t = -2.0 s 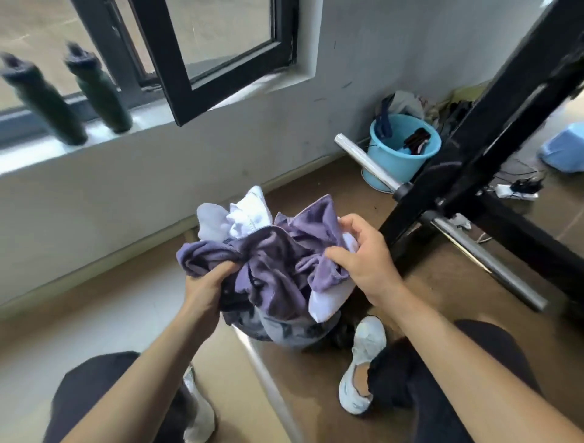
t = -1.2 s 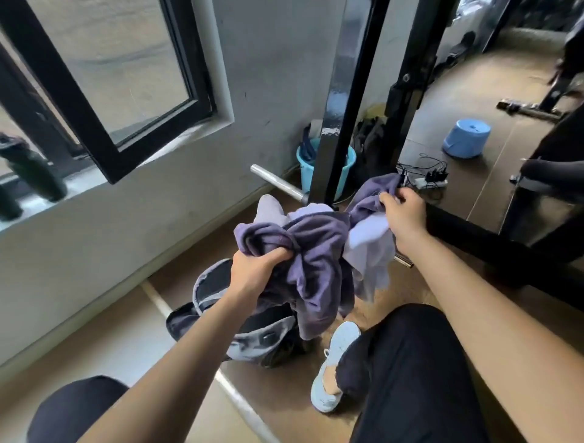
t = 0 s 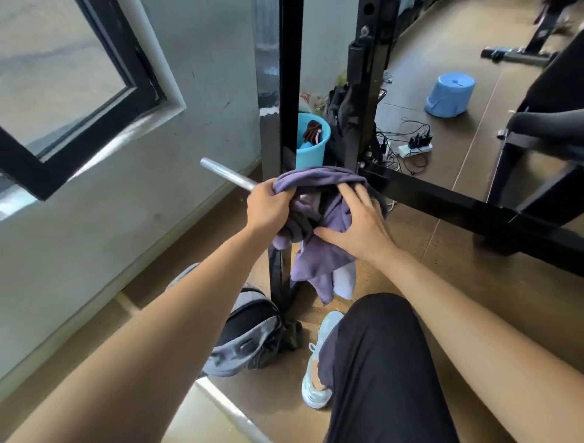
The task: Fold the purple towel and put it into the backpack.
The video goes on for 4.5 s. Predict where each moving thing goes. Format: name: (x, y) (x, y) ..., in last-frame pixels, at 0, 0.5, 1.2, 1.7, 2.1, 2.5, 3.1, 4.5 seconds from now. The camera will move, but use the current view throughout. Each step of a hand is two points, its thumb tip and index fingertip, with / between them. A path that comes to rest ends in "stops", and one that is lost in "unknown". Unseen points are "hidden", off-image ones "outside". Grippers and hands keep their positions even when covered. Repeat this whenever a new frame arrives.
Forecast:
bundle of purple and white towels: (327, 242) (320, 269) (318, 247) (300, 227) (291, 237) (300, 234) (306, 231) (306, 231)
purple towel: (318, 201) (262, 194) (156, 248) (191, 273) (201, 282) (211, 293) (207, 355) (173, 379)
left hand: (291, 186)/(294, 188) (184, 164)/(191, 157) (98, 221)/(105, 206) (150, 246)/(159, 239) (169, 260)/(182, 252) (188, 263)/(186, 258) (190, 332)/(192, 329) (83, 401)/(79, 411)
right hand: (318, 227)/(337, 182) (318, 214)/(339, 187) (328, 238)/(324, 210) (312, 252)/(295, 232) (303, 238)/(304, 195) (313, 248)/(319, 200) (232, 333)/(221, 325) (269, 301)/(284, 310)

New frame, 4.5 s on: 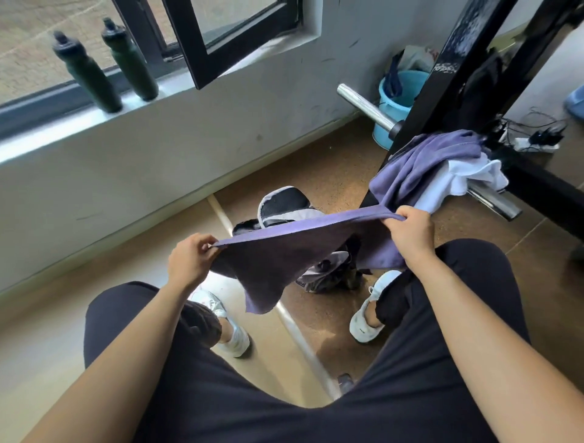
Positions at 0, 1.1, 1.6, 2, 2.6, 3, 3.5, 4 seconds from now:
purple towel: (292, 251) (306, 290) (307, 291) (303, 291) (332, 294) (344, 267) (322, 253) (296, 269)
left hand: (220, 244)/(216, 250) (307, 279)/(308, 264) (311, 277)/(312, 252) (300, 265)/(307, 258) (300, 286)/(297, 281) (306, 297)/(307, 290) (256, 247)/(268, 243) (227, 233)/(234, 247)
right hand: (386, 219)/(406, 226) (314, 269)/(307, 264) (322, 264)/(311, 252) (314, 273)/(310, 243) (332, 242)/(327, 238) (361, 227)/(355, 224) (396, 210)/(390, 218) (374, 221)/(375, 237)

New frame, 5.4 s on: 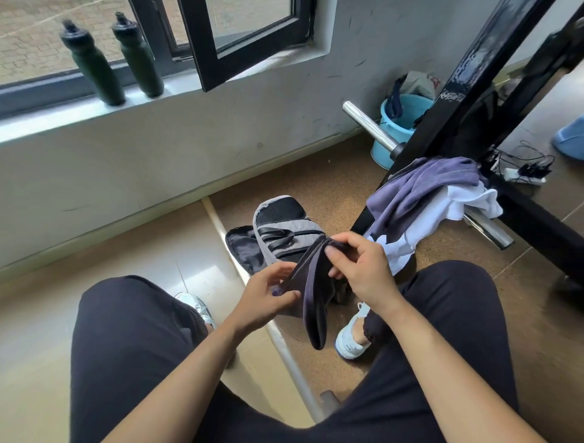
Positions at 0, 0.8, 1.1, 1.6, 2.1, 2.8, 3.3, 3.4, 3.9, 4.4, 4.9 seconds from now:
purple towel: (313, 285) (311, 272) (308, 269) (327, 263) (329, 252) (308, 276) (309, 273) (308, 280) (311, 273) (305, 292) (308, 292)
left hand: (298, 292)/(302, 271) (291, 276)/(304, 265) (275, 287)/(294, 277) (302, 304)/(302, 274) (268, 272)/(276, 263) (242, 260)/(243, 261) (234, 252)/(245, 256) (240, 253)/(247, 260) (253, 246)/(247, 252) (283, 254)/(278, 266) (288, 269)/(304, 269)
right hand: (328, 249)/(326, 247) (319, 240)/(317, 236) (325, 234)/(325, 230) (365, 226)/(355, 224) (385, 218)/(381, 216) (371, 251)/(372, 252) (380, 236)/(379, 245) (381, 236)/(381, 247) (380, 241)/(378, 249) (329, 259)/(330, 269) (315, 286)/(313, 272)

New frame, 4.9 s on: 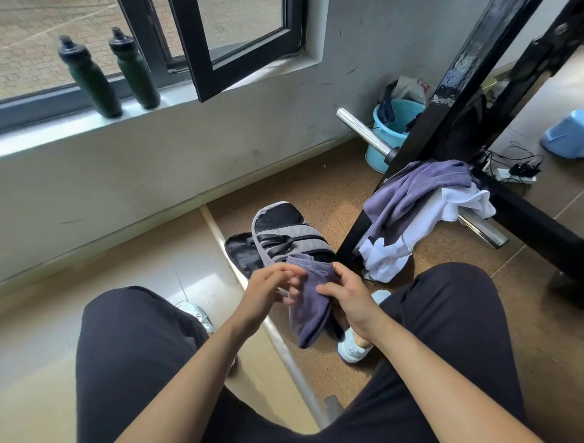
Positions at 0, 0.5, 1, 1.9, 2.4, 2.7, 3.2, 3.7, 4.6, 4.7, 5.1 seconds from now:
purple towel: (310, 297) (313, 284) (312, 289) (315, 276) (252, 259) (228, 237) (248, 229) (288, 224) (303, 253) (305, 249) (311, 247)
gray and black backpack: (283, 239) (283, 239) (283, 239) (283, 239) (283, 239) (274, 232) (289, 229) (316, 224) (322, 216) stops
left hand: (290, 274)/(305, 274) (306, 289)/(297, 275) (303, 307)/(298, 262) (325, 290)/(305, 252) (263, 273)/(261, 253) (238, 247)/(234, 233) (258, 240)/(255, 227) (294, 237)/(293, 226) (307, 265)/(295, 254) (311, 261)/(298, 249) (314, 267)/(301, 266)
right hand: (317, 290)/(314, 276) (334, 270)/(342, 244) (309, 313)/(310, 268) (324, 264)/(316, 260) (291, 261)/(295, 249) (273, 280)/(260, 263) (336, 232)/(327, 230) (354, 229)/(346, 206) (356, 230)/(353, 203) stops

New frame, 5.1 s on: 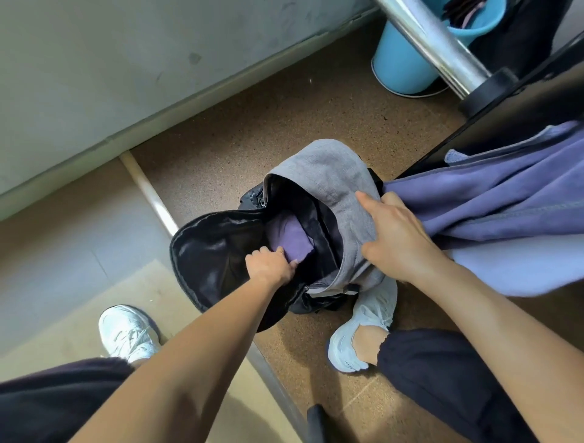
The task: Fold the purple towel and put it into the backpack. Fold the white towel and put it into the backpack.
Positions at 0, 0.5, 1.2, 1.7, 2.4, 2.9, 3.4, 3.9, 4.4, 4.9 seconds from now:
white towel: (393, 244) (393, 244) (393, 244) (393, 244) (393, 244) (389, 240) (393, 265) (405, 351) outside outside
gray and black backpack: (301, 228) (298, 246) (313, 306) (355, 309) (343, 270) (330, 250) (328, 270) (311, 356) stops
left hand: (295, 262)/(276, 255) (220, 253)/(170, 206) (214, 293)/(215, 307) (279, 255)/(272, 264) (267, 256)/(264, 226) (287, 273)/(291, 244) (304, 279)/(309, 255) (284, 304)/(278, 260) outside outside
right hand: (366, 239)/(360, 183) (359, 244)/(351, 188) (392, 264)/(376, 210) (451, 281)/(450, 276) (377, 278)/(379, 270) (377, 261)/(371, 265) (385, 287)/(385, 286) (457, 286)/(436, 299) outside outside

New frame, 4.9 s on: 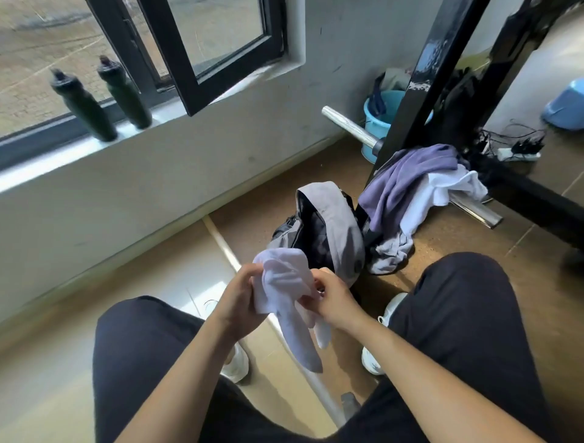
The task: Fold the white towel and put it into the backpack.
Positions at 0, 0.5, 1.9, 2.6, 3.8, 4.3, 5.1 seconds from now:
white towel: (290, 292) (283, 293) (310, 309) (306, 298) (341, 283) (311, 260) (303, 285)
left hand: (284, 274)/(293, 276) (243, 278)/(235, 270) (307, 292)/(312, 285) (300, 285)/(299, 262) (312, 315)/(304, 311) (246, 247)/(250, 249) (296, 269)/(298, 274)
right hand: (301, 299)/(298, 289) (331, 293)/(332, 292) (303, 292)/(303, 276) (314, 287)/(305, 274) (352, 247)/(348, 235) (376, 230)/(376, 234) (314, 269)/(320, 273)

